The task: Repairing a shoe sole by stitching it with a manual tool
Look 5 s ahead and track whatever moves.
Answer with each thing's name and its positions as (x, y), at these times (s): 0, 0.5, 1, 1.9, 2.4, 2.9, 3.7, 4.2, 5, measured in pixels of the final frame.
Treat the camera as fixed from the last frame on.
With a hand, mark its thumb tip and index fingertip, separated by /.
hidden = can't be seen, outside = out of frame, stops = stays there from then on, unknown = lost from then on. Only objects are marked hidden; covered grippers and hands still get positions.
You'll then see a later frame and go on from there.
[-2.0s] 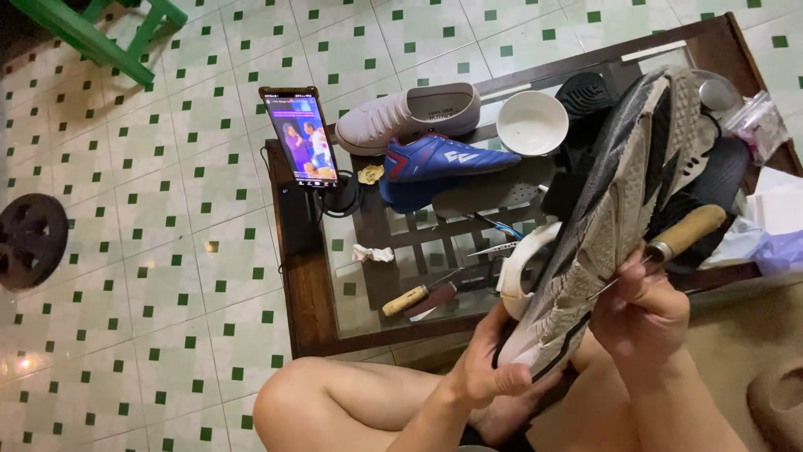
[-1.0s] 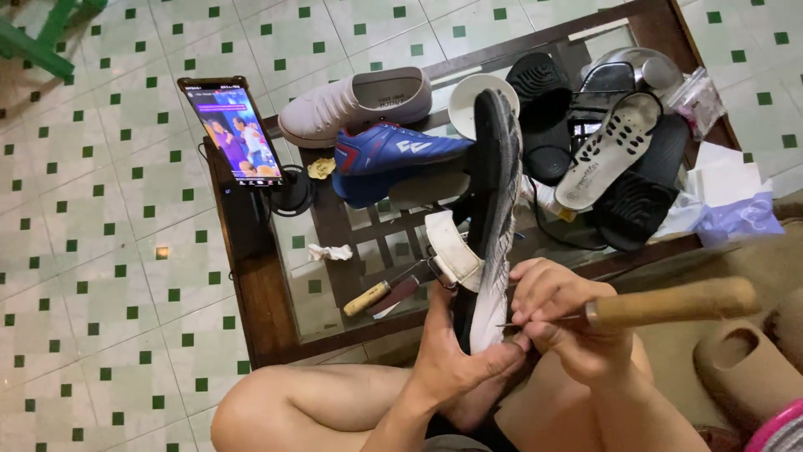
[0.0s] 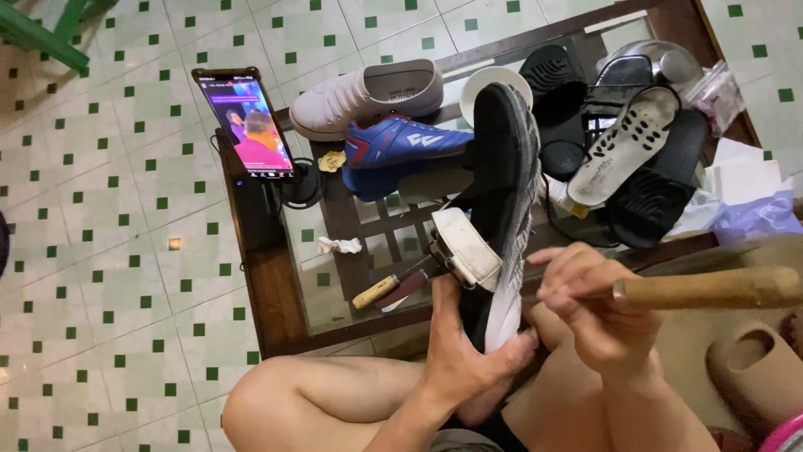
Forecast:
stitching awl with long wooden handle: (642, 293) (623, 290) (623, 299) (623, 309) (597, 302) (632, 303) (633, 296) (600, 319) (675, 307)
right hand: (551, 297)/(568, 296) (543, 303)/(552, 304) (540, 313)/(547, 319) (537, 323)/(546, 328) (523, 320)/(535, 325) (547, 317)/(553, 322) (548, 288)/(560, 295) (527, 333)/(536, 333) (576, 289)/(590, 293)

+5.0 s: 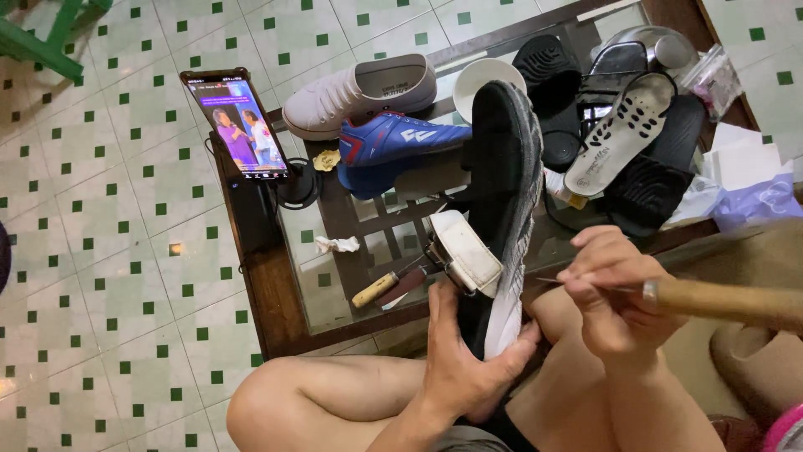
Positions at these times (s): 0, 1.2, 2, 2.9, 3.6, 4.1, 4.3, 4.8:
black and white sandal with white strap: (502, 220) (477, 217) (483, 219) (530, 211) (505, 206) (481, 208) stops
stitching awl with long wooden handle: (673, 296) (589, 390) (591, 375) (592, 339) (603, 377) (561, 413) stops
left hand: (530, 330)/(474, 273) (519, 331)/(451, 266) (523, 332)/(458, 275) (529, 321)/(491, 269) (528, 319)/(473, 258) (512, 323)/(460, 261) (502, 310)/(455, 258) (509, 306)/(454, 257)
right hand: (572, 281)/(586, 285) (510, 356)/(515, 350) (520, 364)/(509, 345) (525, 312)/(535, 327) (546, 374)/(519, 329) (502, 359)/(507, 350) (497, 357)/(500, 354) (493, 368)/(493, 356)

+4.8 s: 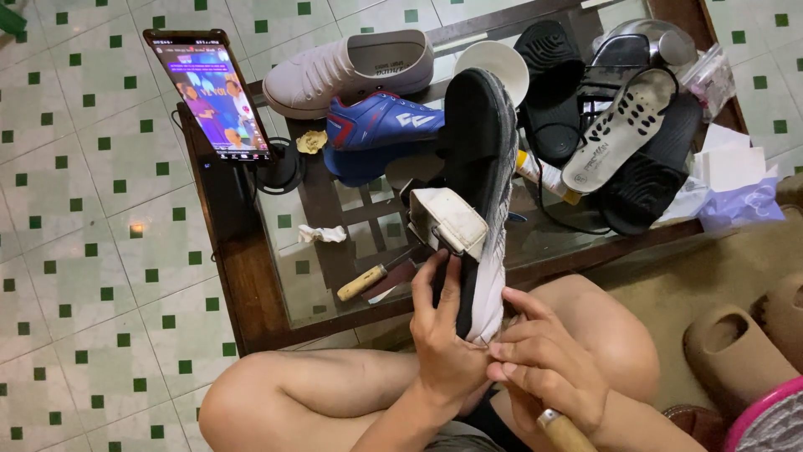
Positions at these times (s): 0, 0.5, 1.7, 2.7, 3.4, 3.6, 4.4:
black and white sandal with white strap: (478, 205) (485, 205) (510, 209) (506, 213) (491, 208) (490, 209) (506, 213)
stitching awl with long wooden handle: (561, 429) (585, 411) (634, 409) (599, 423) (570, 436) (568, 438) (636, 419)
left hand: (510, 311)/(454, 257) (512, 326)/(457, 260) (535, 331)/(477, 265) (527, 331)/(474, 268) (513, 328)/(462, 263) (514, 328)/(461, 262) (535, 334)/(472, 269)
right hand: (494, 378)/(495, 366) (505, 362)/(516, 364) (551, 350)/(556, 352) (541, 368)/(539, 353) (502, 367)/(514, 371) (500, 373)/(514, 374) (556, 370)/(555, 362)

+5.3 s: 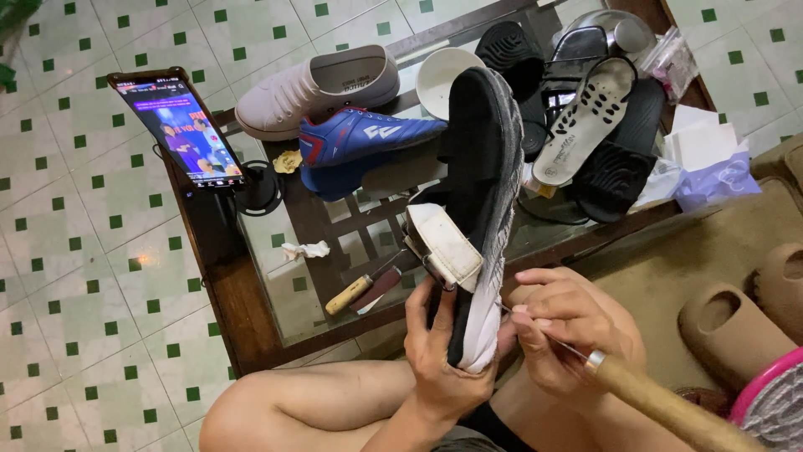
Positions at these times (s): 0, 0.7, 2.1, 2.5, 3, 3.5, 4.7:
black and white sandal with white strap: (481, 217) (455, 213) (443, 213) (468, 219) (474, 222) (477, 221) (448, 216)
stitching awl with long wooden handle: (615, 377) (538, 432) (571, 428) (613, 349) (616, 384) (592, 393) (524, 432)
left hand: (510, 331)/(448, 283) (482, 336)/(431, 274) (483, 323)/(418, 270) (498, 326)/(438, 278) (503, 340)/(446, 286) (512, 338)/(451, 286) (486, 341)/(432, 276)
right hand: (524, 325)/(540, 329) (474, 364)/(490, 374) (486, 378)/(504, 386) (520, 334)/(515, 320) (531, 335)/(530, 325) (528, 336)/(529, 323) (487, 358)/(479, 343)

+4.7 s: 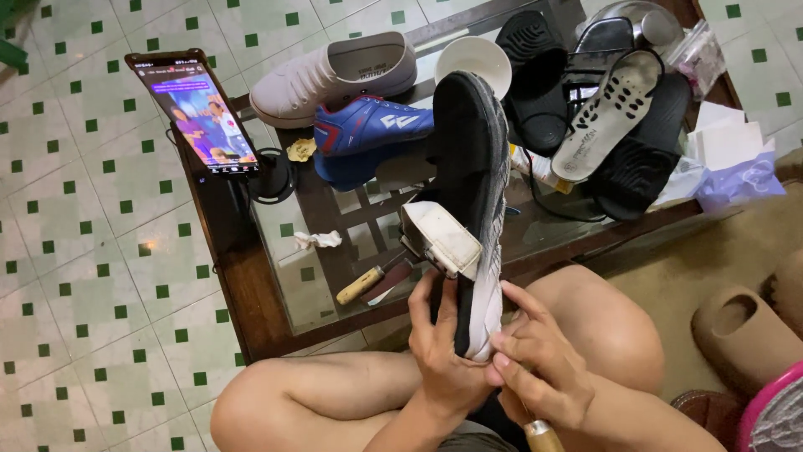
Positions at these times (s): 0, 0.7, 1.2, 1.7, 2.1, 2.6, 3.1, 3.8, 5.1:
black and white sandal with white strap: (470, 215) (466, 215) (467, 217) (468, 218) (501, 225) (497, 233) (486, 234) (480, 229) (469, 227)
stitching awl with long wooden handle: (543, 438) (532, 449) outside (534, 451) (622, 409) (632, 388) (584, 412) (583, 416) (576, 418)
left hand: (507, 345)/(450, 275) (506, 317)/(448, 273) (509, 320)/(451, 270) (501, 314)/(449, 266) (520, 328)/(475, 273) (509, 340)/(470, 278) (512, 343)/(462, 281) (505, 333)/(456, 277) (494, 325)/(448, 275)
right hand: (505, 361)/(498, 345) (489, 378)/(493, 363) (484, 385)/(497, 381) (492, 376)/(488, 361) (547, 359)/(543, 344) (554, 333)/(550, 325) (523, 361)/(523, 342) (519, 368)/(515, 347) (508, 377)/(502, 367)

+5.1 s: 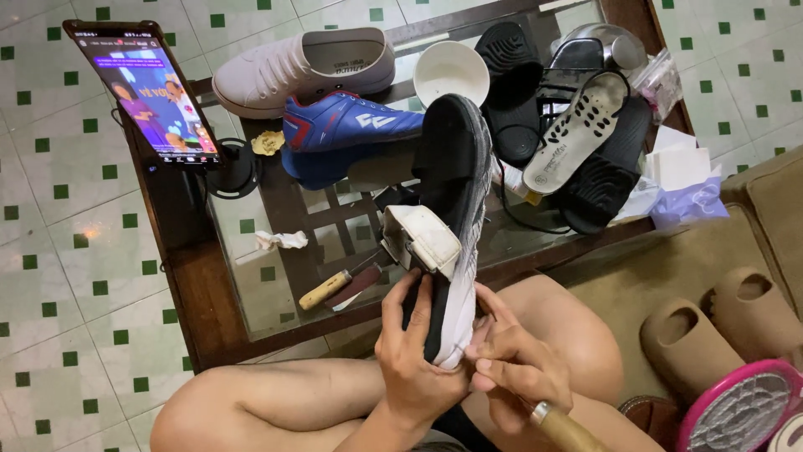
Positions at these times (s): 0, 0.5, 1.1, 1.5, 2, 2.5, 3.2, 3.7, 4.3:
black and white sandal with white strap: (450, 229) (461, 227) (465, 229) (469, 228) (468, 230) (463, 231) stops
stitching awl with long wooden handle: (556, 426) (586, 401) (564, 390) (576, 389) (578, 388) (558, 410) (555, 416) (578, 388) (543, 429)
left hand: (472, 330)/(427, 277) (489, 325)/(435, 273) (489, 332)/(439, 276) (495, 325)/(444, 276) (489, 332)/(441, 278) (484, 338)/(437, 279) (483, 340)/(437, 279) (493, 333)/(439, 280) (485, 335)/(436, 278)
right hand: (488, 384)/(481, 373) (515, 348)/(514, 337) (504, 332)/(504, 321) (507, 326)/(512, 326) (509, 325)/(510, 329) (492, 349)/(496, 344) (495, 352)/(496, 334) (506, 333)/(510, 326) (495, 357)/(491, 342)

